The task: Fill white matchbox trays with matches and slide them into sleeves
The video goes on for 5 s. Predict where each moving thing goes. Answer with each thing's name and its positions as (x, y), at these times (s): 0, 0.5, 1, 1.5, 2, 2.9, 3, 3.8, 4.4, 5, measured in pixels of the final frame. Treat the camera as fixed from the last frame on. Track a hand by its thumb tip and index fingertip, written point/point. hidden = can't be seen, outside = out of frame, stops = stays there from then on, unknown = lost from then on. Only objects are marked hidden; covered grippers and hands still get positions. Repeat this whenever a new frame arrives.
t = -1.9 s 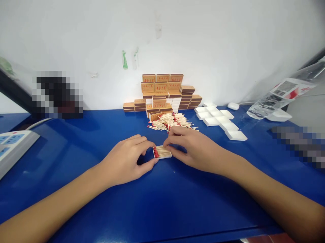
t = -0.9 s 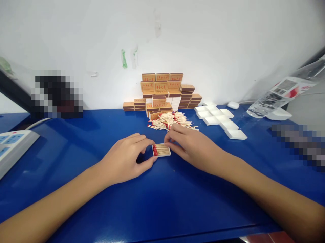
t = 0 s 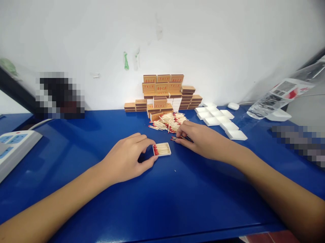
small bunch of red-tipped matches: (177, 139) (176, 143) (173, 143) (162, 153) (162, 152) (162, 152) (163, 152) (161, 151) (161, 151) hidden
right hand: (177, 139)/(180, 140) (177, 141)/(181, 146) (177, 142)/(179, 147) (166, 152)/(169, 155) (167, 152)/(171, 155) (167, 151)/(167, 153) (165, 151)/(166, 152) (166, 159)/(164, 162) (168, 153)/(162, 156) (197, 117)/(197, 121)

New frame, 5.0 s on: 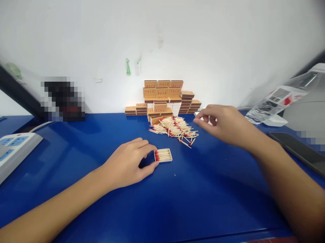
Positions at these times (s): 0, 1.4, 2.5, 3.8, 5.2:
white matchbox tray: (163, 156) (163, 148) (170, 138) (173, 134) hidden
orange matchbox sleeve: (196, 102) (203, 97) (151, 135) (155, 134) (159, 132)
left hand: (157, 161)/(157, 154) (152, 146)/(151, 136) (148, 142)/(147, 132) (152, 139)/(149, 128) (157, 138)/(151, 127)
right hand: (197, 121)/(197, 125) (206, 96)/(212, 100) (173, 144)/(170, 135) (175, 139)/(174, 131) (172, 150)/(165, 128)

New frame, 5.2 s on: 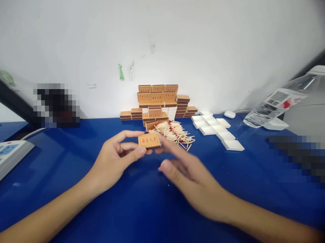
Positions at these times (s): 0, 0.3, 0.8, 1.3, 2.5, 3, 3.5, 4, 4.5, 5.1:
orange matchbox sleeve: (149, 140) (131, 125) (119, 109) (123, 110) stops
white matchbox tray: (208, 131) (208, 131) (208, 131) (208, 131) (159, 162) (162, 163) (158, 159) (158, 157) (159, 160) (160, 161)
small bunch of red-tipped matches: hidden hidden hidden hidden hidden (160, 126) (160, 125) (170, 131) (157, 164) (159, 162)
left hand: (147, 147)/(143, 134) (130, 131)/(127, 119) (121, 111)/(115, 106) (122, 112)/(118, 111) (159, 172)/(155, 158) (157, 170)/(154, 159) (153, 166)/(151, 156) (153, 165)/(151, 155) (156, 168)/(152, 158) (153, 166)/(150, 165)
right hand: (161, 162)/(156, 135) (173, 141)/(168, 129) (169, 155)/(163, 156) (170, 153)/(164, 154) (159, 162)/(159, 164) (162, 126)/(162, 128) (165, 123)/(165, 129) (171, 130)/(178, 135) (162, 161)/(164, 159) (172, 164)/(173, 165)

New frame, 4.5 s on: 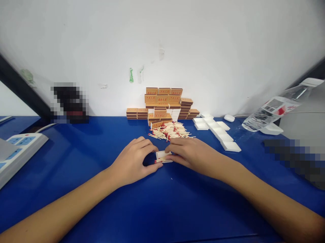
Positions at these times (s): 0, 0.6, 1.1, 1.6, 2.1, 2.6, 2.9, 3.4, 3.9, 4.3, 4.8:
small bunch of red-tipped matches: hidden hidden hidden hidden hidden hidden hidden hidden (185, 143) (181, 145) (169, 159)
left hand: (161, 163)/(158, 154) (159, 160)/(156, 160) (160, 156)/(159, 156) (160, 159)/(165, 152) (161, 163)/(164, 159) (162, 165)/(162, 164) (162, 164)/(164, 163) (161, 163)/(166, 162) (160, 162)/(164, 153) (161, 163)/(165, 154) (164, 165)/(167, 150)
right hand: (168, 157)/(169, 156) (176, 160)/(177, 161) (171, 160)/(170, 159) (172, 158)/(167, 160) (169, 161)/(167, 159) (170, 162)/(168, 160) (170, 162)/(169, 160) (170, 163)/(169, 161) (185, 144)/(187, 144) (183, 147)/(187, 151) (173, 157)/(174, 159)

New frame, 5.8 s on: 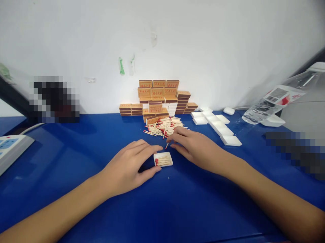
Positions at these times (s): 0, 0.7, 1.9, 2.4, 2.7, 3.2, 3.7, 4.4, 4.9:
small bunch of red-tipped matches: hidden hidden hidden (189, 143) (193, 141) (189, 142) (185, 141) (165, 158) (164, 160)
left hand: (159, 166)/(164, 150) (158, 163)/(161, 147) (157, 164)/(161, 145) (159, 165)/(161, 157) (159, 164)/(161, 158) (159, 164)/(162, 157) (158, 164)/(162, 149) (158, 166)/(163, 152) (160, 167)/(158, 162)
right hand: (173, 144)/(168, 144) (175, 140)/(174, 143) (172, 144)/(173, 148) (186, 133)/(184, 136) (199, 138)/(199, 138) (191, 141)/(193, 141) (189, 140)/(192, 143) (175, 154)/(175, 153) (177, 160)/(182, 165)

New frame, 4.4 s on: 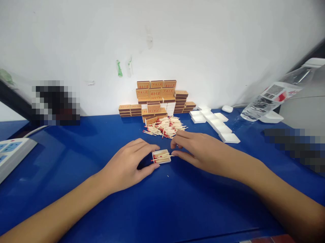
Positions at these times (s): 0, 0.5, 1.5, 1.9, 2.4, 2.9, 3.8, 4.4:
red-tipped match: hidden (197, 136) (197, 136) (197, 136) (197, 136) (197, 136) (195, 142) (162, 159)
left hand: (157, 165)/(161, 151) (159, 166)/(156, 160) (156, 162)/(157, 163) (157, 159)/(159, 161) (159, 163)/(160, 158) (160, 164)/(159, 161) (160, 164)/(162, 150) (161, 167)/(163, 147)
right hand: (173, 153)/(173, 152) (175, 159)/(180, 163) (168, 155)/(171, 158) (168, 152)/(170, 156) (170, 153)/(167, 155) (166, 157)/(166, 161) (195, 142)/(200, 146) (166, 156)/(168, 159)

